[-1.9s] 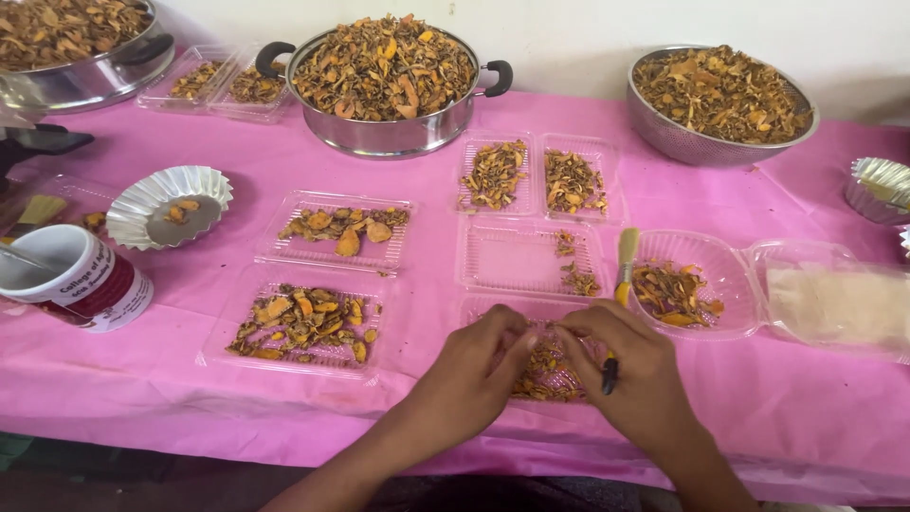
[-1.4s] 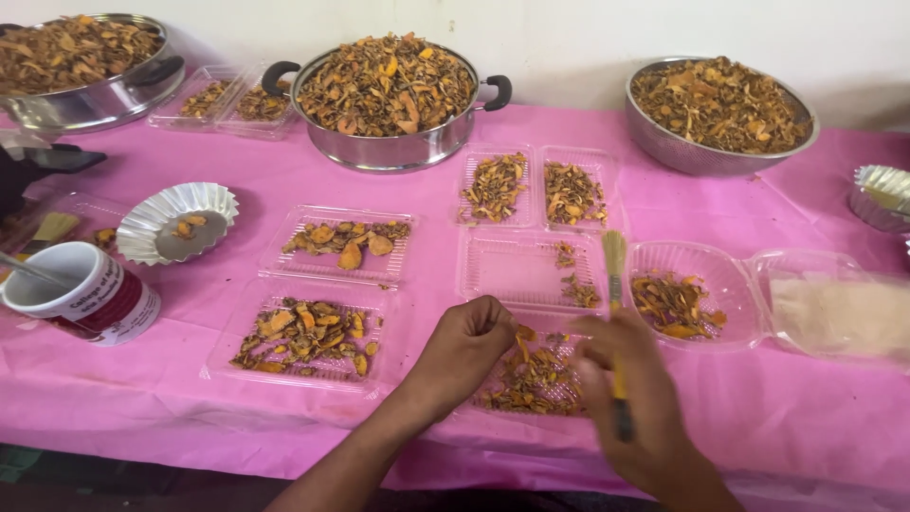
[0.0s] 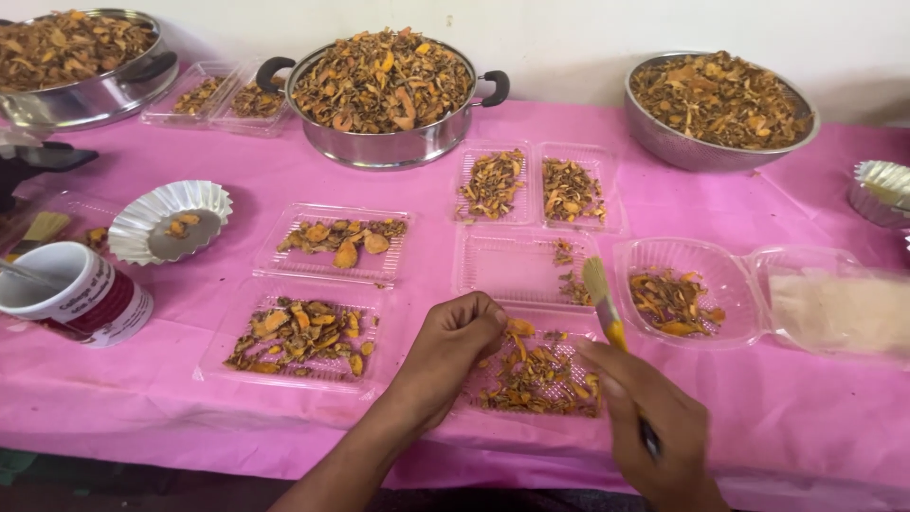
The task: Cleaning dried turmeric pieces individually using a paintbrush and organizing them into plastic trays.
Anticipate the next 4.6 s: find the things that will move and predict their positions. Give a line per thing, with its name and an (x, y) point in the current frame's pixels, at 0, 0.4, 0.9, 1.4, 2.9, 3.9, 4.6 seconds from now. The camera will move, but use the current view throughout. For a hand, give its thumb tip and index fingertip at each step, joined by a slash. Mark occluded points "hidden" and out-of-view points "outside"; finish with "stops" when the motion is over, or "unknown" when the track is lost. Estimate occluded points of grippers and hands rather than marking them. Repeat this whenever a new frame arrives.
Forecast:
yellow-handled paintbrush: (619, 344) (594, 328) (617, 368) (576, 416) (569, 341) (617, 412) (641, 395)
dried turmeric piece: (519, 327) (526, 342) (528, 330) (512, 329) (530, 344) (507, 337) (514, 322)
left hand: (504, 311)/(487, 339) (510, 329)/(508, 350) (516, 329)/(507, 356) (511, 329)/(509, 354) (518, 347)/(527, 356) (508, 341)/(489, 368) (500, 335)/(495, 352)
right hand: (609, 383)/(592, 346) (547, 364)/(541, 346) (609, 398)/(587, 342) (594, 445)/(561, 404) (538, 361)/(536, 338) (643, 446)/(631, 398) (645, 399)/(630, 374)

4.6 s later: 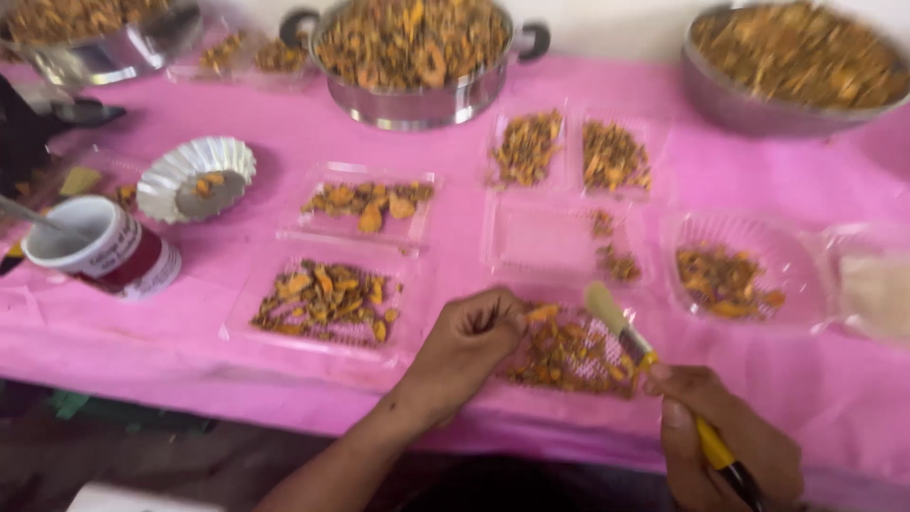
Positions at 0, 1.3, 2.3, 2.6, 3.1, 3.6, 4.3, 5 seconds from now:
yellow-handled paintbrush: (674, 398) (600, 361) (623, 429) (646, 419) (648, 359) (711, 295) (664, 411) (598, 421)
dried turmeric piece: (537, 313) (553, 362) (535, 335) (540, 339) (567, 349) hidden hidden hidden
left hand: (521, 326)/(516, 344) (547, 365)/(532, 384) (537, 342)/(520, 360) (534, 338)/(517, 357) (544, 363)/(541, 373) (483, 374)/(495, 370) (526, 334)/(533, 354) (526, 321)/(536, 339)
right hand: (677, 403)/(662, 375) (573, 375)/(570, 366) (640, 479)/(613, 428) (658, 421)/(628, 390) (619, 376)/(613, 356) (692, 302)/(677, 288) (678, 412)/(664, 382) (609, 442)/(584, 414)

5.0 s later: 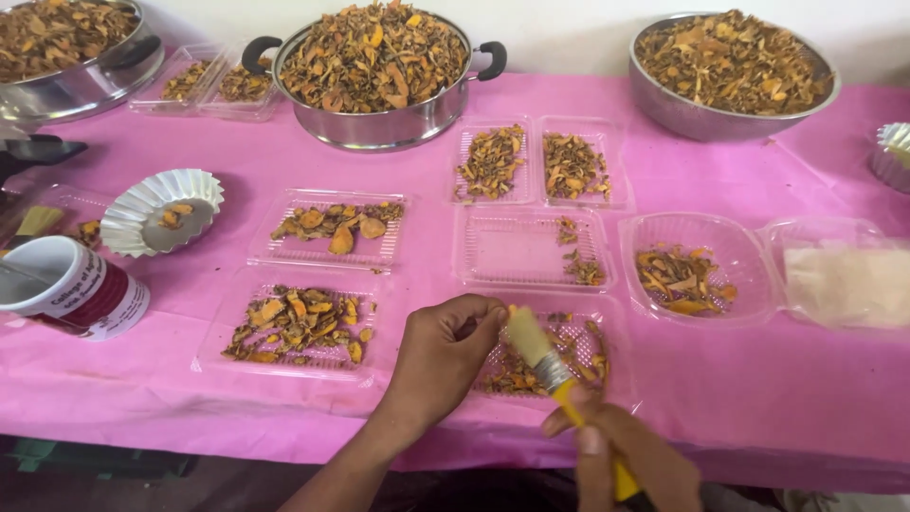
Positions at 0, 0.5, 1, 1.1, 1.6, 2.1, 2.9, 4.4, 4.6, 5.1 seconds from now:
yellow-handled paintbrush: (576, 405) (579, 331) (570, 352) (569, 352) (609, 408) (587, 423) (730, 247) (609, 304) (611, 309) (630, 398)
dried turmeric piece: (512, 310) (524, 329) (536, 353) (535, 352) (515, 331) (506, 325) (690, 257) hidden hidden hidden
thin dried turmeric sliver: hidden hidden hidden hidden hidden hidden hidden (537, 342) (537, 345) (515, 338)
left hand: (503, 313)/(514, 330) (518, 331)/(508, 355) (527, 356)/(526, 373) (528, 360)/(534, 369) (514, 342)/(505, 350) (506, 334)/(498, 349) (492, 343)/(504, 331) (517, 346)/(531, 348) (519, 351)/(517, 365) (511, 356)/(500, 362)
right hand: (587, 424)/(563, 399) (545, 360)/(542, 327) (543, 361)/(538, 361) (541, 361)/(538, 362) (624, 429)/(612, 380) (590, 430)/(562, 416) (703, 255)/(697, 256) (555, 345)/(552, 340) (553, 347)/(552, 342) (687, 409)/(620, 377)

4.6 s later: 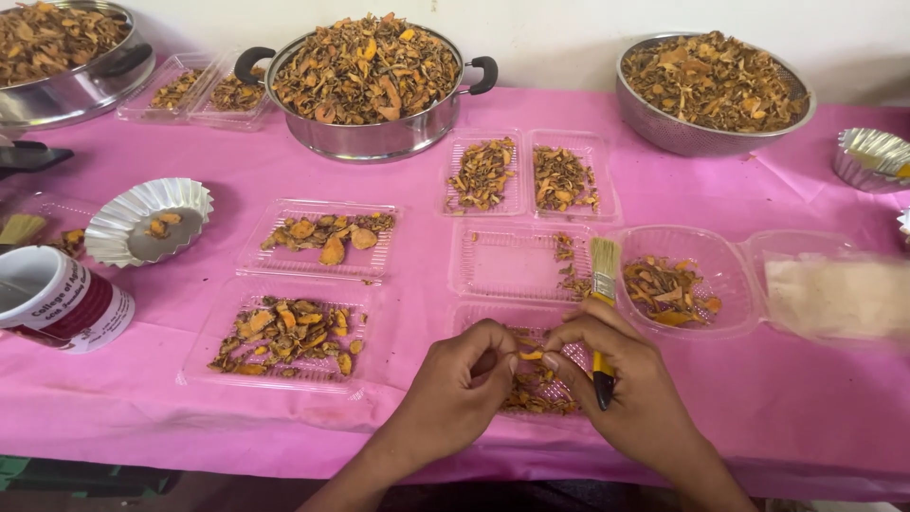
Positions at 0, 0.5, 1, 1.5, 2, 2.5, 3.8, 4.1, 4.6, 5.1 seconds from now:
yellow-handled paintbrush: (603, 320) (623, 409) (590, 432) (602, 409) (604, 368) (589, 378) (593, 437) (581, 420) (572, 358) (707, 279)
thin dried turmeric sliver: (530, 356) (508, 349) (502, 351) (511, 355) (522, 359) (533, 364) (500, 345) (499, 350) (526, 365) (671, 273)
left hand: (513, 361)/(510, 376) (505, 367)/(494, 373) (496, 353)/(486, 363) (498, 352)/(487, 361) (514, 363)/(501, 371) (520, 369)/(528, 380) (495, 349)/(477, 371) (492, 358)/(475, 377) (523, 374)/(516, 388) (480, 355)/(478, 369)
right hand: (547, 357)/(545, 352) (678, 419)/(613, 388) (631, 481)/(586, 436) (629, 434)/(595, 405) (591, 398)/(575, 366) (550, 386)/(559, 368) (593, 456)/(584, 471) (593, 439)/(571, 418) (546, 379)/(542, 366) (678, 287)/(672, 273)

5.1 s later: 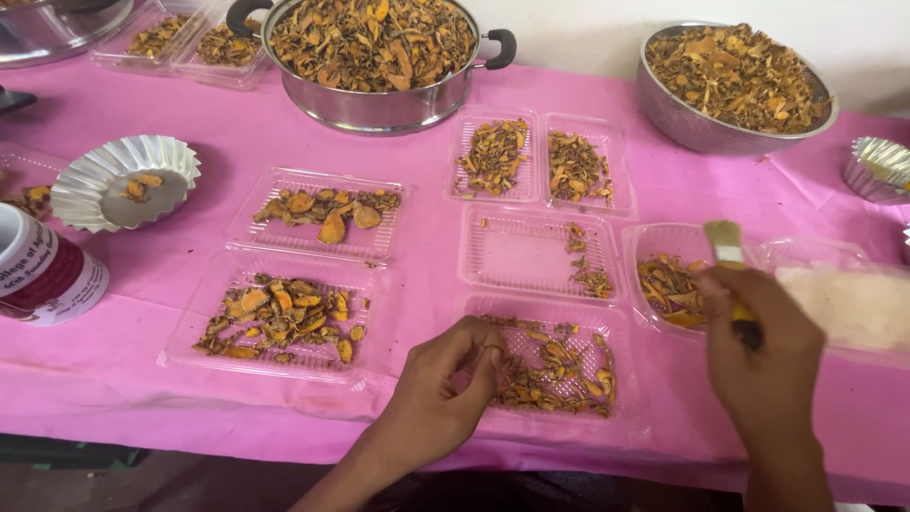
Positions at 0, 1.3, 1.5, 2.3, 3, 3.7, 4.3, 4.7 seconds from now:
yellow-handled paintbrush: (735, 284) (626, 332) (623, 330) (607, 349) (596, 433) (596, 427) (589, 431) (623, 364)
orange dried turmeric slice: hidden (562, 359) (559, 355) (545, 328) (532, 334) (529, 331) (535, 340) (556, 365)
left hand: (495, 353)/(492, 366) (556, 357)/(553, 374) (551, 354)/(545, 370) (526, 352)/(512, 358) (537, 352)/(516, 356) (530, 344)/(516, 355) (533, 357)/(523, 362) (545, 386)/(537, 391)
right hand: (703, 291)/(698, 276) (573, 363)/(570, 353) (571, 363)/(567, 350) (582, 375)/(564, 339) (605, 428)/(579, 394) (603, 462)/(585, 451) (587, 476)/(584, 457) (562, 389)/(567, 364)

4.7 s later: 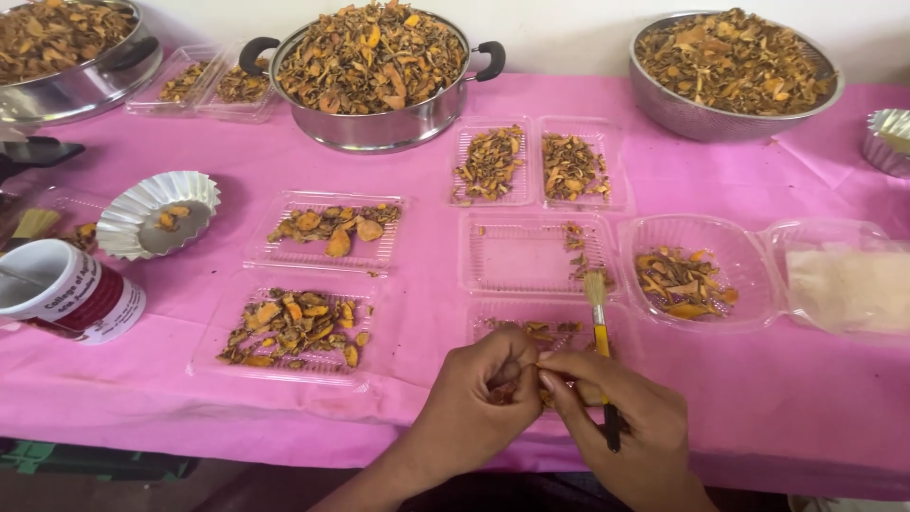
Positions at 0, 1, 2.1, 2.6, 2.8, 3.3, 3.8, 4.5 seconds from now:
yellow-handled paintbrush: (603, 356) (643, 371) hidden (586, 363) (558, 352) (745, 250) (587, 296) (607, 308)
orange dried turmeric slice: (540, 360) (527, 356) hidden hidden (527, 369) (705, 261) hidden hidden
left hand: (534, 382)/(522, 386) (527, 359)/(513, 376) (520, 362)/(520, 369) (514, 347)/(511, 363) (523, 367)/(520, 379) (490, 351)/(492, 353) (485, 351)/(488, 357) (532, 350)/(536, 341)
right hand: (546, 383)/(548, 358) (645, 428)/(630, 431) unknown

